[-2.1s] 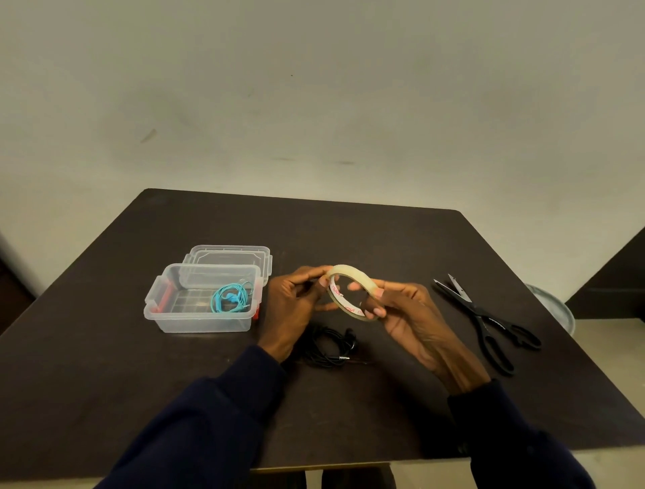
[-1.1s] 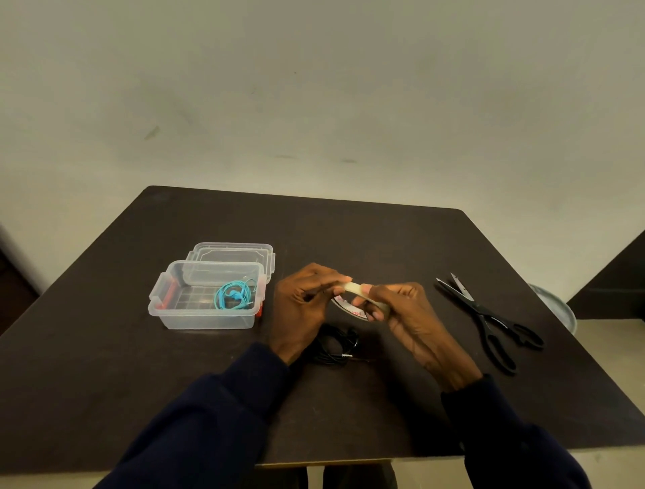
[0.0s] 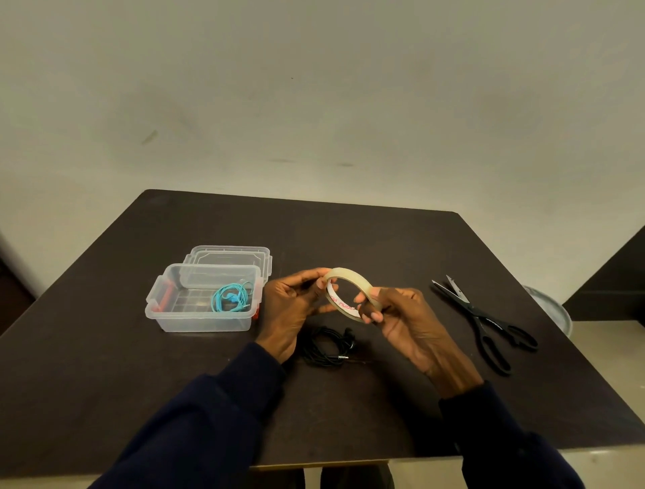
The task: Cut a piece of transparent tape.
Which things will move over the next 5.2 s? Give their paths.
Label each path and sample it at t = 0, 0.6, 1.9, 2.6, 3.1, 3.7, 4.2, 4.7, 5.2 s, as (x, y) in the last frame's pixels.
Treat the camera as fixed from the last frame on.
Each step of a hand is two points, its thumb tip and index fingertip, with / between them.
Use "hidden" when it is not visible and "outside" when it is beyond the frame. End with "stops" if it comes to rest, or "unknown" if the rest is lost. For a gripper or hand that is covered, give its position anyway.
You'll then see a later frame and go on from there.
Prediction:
left hand: (327, 281)/(327, 270) (327, 279)/(329, 268) (343, 289)/(344, 278) (329, 281)/(336, 275) (330, 281)/(337, 274) (345, 287)/(347, 278) (328, 281)/(330, 270) (336, 285)/(339, 271) (341, 288)/(343, 275)
right hand: (370, 294)/(359, 304) (369, 301)/(351, 299) (362, 298)/(351, 301) (374, 301)/(353, 292) (368, 297)/(352, 286) (371, 305)/(353, 305) (376, 298)/(356, 286) (375, 302)/(360, 298) (373, 297)/(361, 295)

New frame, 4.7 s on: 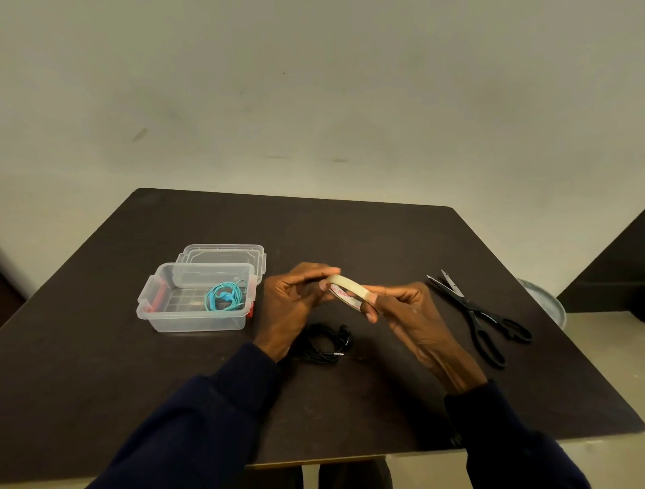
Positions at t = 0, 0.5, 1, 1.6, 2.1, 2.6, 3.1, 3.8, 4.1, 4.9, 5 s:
right hand: (369, 298)/(355, 294) (367, 293)/(355, 292) (366, 286)/(350, 281) (367, 299)/(351, 288) (363, 292)/(358, 308) (367, 287)/(350, 291) (367, 287)/(349, 287) (363, 293)/(350, 291) (365, 296)/(346, 288) (361, 296)/(352, 309) (361, 300)/(348, 302)

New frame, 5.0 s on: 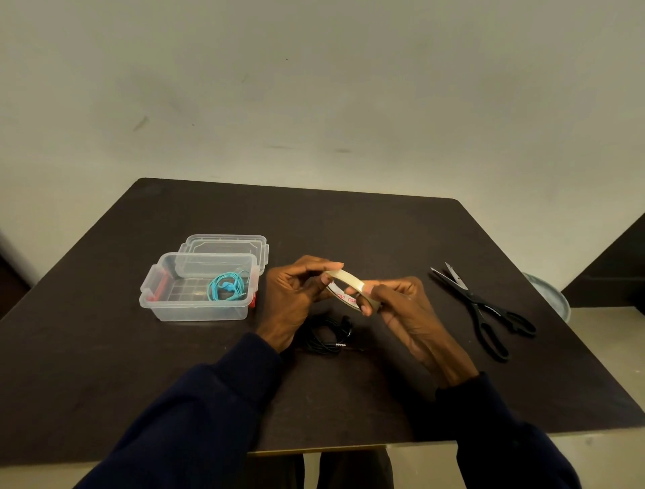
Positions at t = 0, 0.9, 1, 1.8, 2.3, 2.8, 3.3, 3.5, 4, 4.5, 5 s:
left hand: (330, 273)/(336, 261) (331, 272)/(337, 261) (330, 273)/(335, 261) (326, 266)/(329, 259) (334, 275)/(339, 266) (333, 277)/(337, 265) (333, 276)/(337, 265) (333, 276)/(336, 263) (333, 277)/(337, 266) (325, 268)/(330, 260) (351, 282)/(351, 265)
right hand: (364, 291)/(351, 293) (362, 294)/(347, 292) (364, 292)/(346, 287) (364, 293)/(345, 281) (366, 289)/(351, 285) (367, 292)/(347, 285) (369, 301)/(346, 285) (365, 297)/(344, 284) (365, 295)/(345, 295) (368, 297)/(350, 276) (358, 294)/(350, 284)

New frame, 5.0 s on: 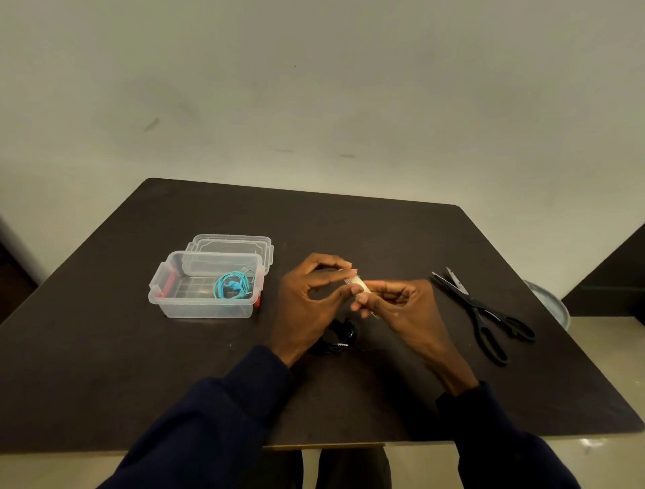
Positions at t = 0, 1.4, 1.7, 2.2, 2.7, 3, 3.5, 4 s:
roll of transparent tape: (361, 293) (364, 300) (379, 293) (380, 294) (376, 292) (377, 290) (391, 289) (355, 281)
black-handled scissors: (477, 307) (477, 307) (477, 307) (477, 307) (478, 309) (476, 310) (452, 311) (417, 277)
left hand: (354, 283)/(355, 266) (339, 275)/(333, 273) (346, 271)/(335, 269) (336, 270)/(329, 265) (331, 264)/(326, 257) (346, 256)/(341, 250) (380, 253)/(375, 242) (329, 234)/(326, 228)
right hand: (361, 295)/(354, 285) (361, 310)/(359, 300) (357, 306)/(368, 298) (373, 322)/(377, 292) (490, 339)/(510, 325) (480, 338)/(503, 330) (466, 336)/(477, 325) (424, 311)/(430, 272)

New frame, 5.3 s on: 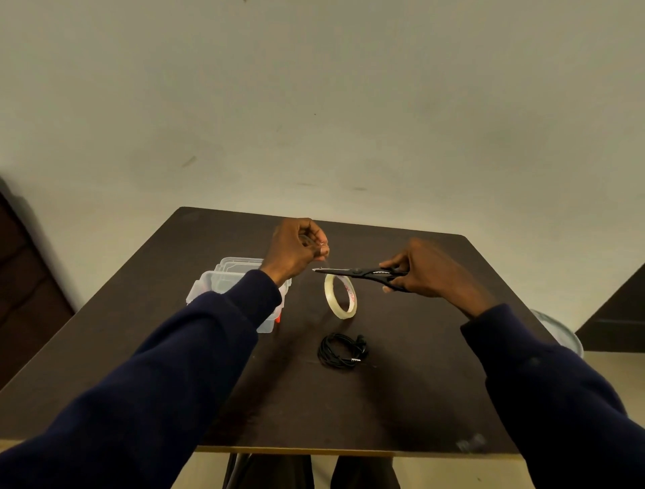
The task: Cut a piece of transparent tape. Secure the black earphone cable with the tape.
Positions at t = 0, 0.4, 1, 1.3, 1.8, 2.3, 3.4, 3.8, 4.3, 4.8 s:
roll of transparent tape: (341, 295) (351, 301) (369, 303) (382, 308) (436, 313) stops
black-handled scissors: (370, 274) (376, 286) (389, 306) (399, 315) (437, 306) (437, 310) (439, 319) stops
piece of transparent tape: hidden (326, 248) (316, 268) (319, 275) (318, 279) (331, 282) (351, 314) (349, 320) (356, 336) (360, 338)
left hand: (326, 248)/(322, 243) (316, 237)/(314, 234) (309, 255)/(303, 249) (311, 260)/(307, 255) (311, 263)/(308, 257) (324, 267)/(319, 260) (347, 299)/(341, 294) (344, 306)/(340, 299) (341, 336)/(321, 337) (339, 335)/(335, 330)
right hand: (384, 285)/(380, 265) (383, 300)/(383, 283) (386, 327)/(392, 303) (399, 326)/(400, 312) (437, 324)/(453, 334) (431, 326)/(454, 329) (351, 304)/(351, 293) (347, 321)/(348, 313) (352, 322)/(352, 319) (356, 327)/(358, 322)

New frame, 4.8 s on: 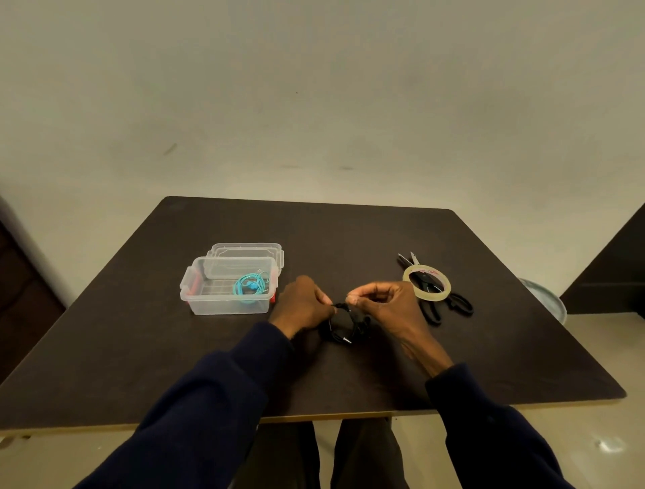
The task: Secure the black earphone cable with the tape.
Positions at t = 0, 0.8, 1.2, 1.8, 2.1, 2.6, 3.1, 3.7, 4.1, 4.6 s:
piece of transparent tape: (354, 311) (342, 310) (343, 308) (346, 306) (342, 306) (340, 306) (345, 304) (344, 304) (341, 305) (345, 301)
left hand: (334, 310)/(330, 306) (345, 319)/(339, 308) (347, 308)/(343, 301) (344, 308)/(340, 303) (344, 310)/(337, 302) (336, 314)/(335, 300) (342, 315)/(339, 301) (339, 314)/(340, 300) (336, 314)/(336, 301) (307, 300)/(310, 291)
right hand: (349, 300)/(351, 296) (341, 303)/(341, 300) (340, 297)/(341, 297) (341, 295)/(342, 300) (343, 308)/(339, 304) (345, 307)/(342, 299) (343, 325)/(340, 299) (345, 297)/(345, 301) (343, 297)/(339, 304) (348, 305)/(349, 299)

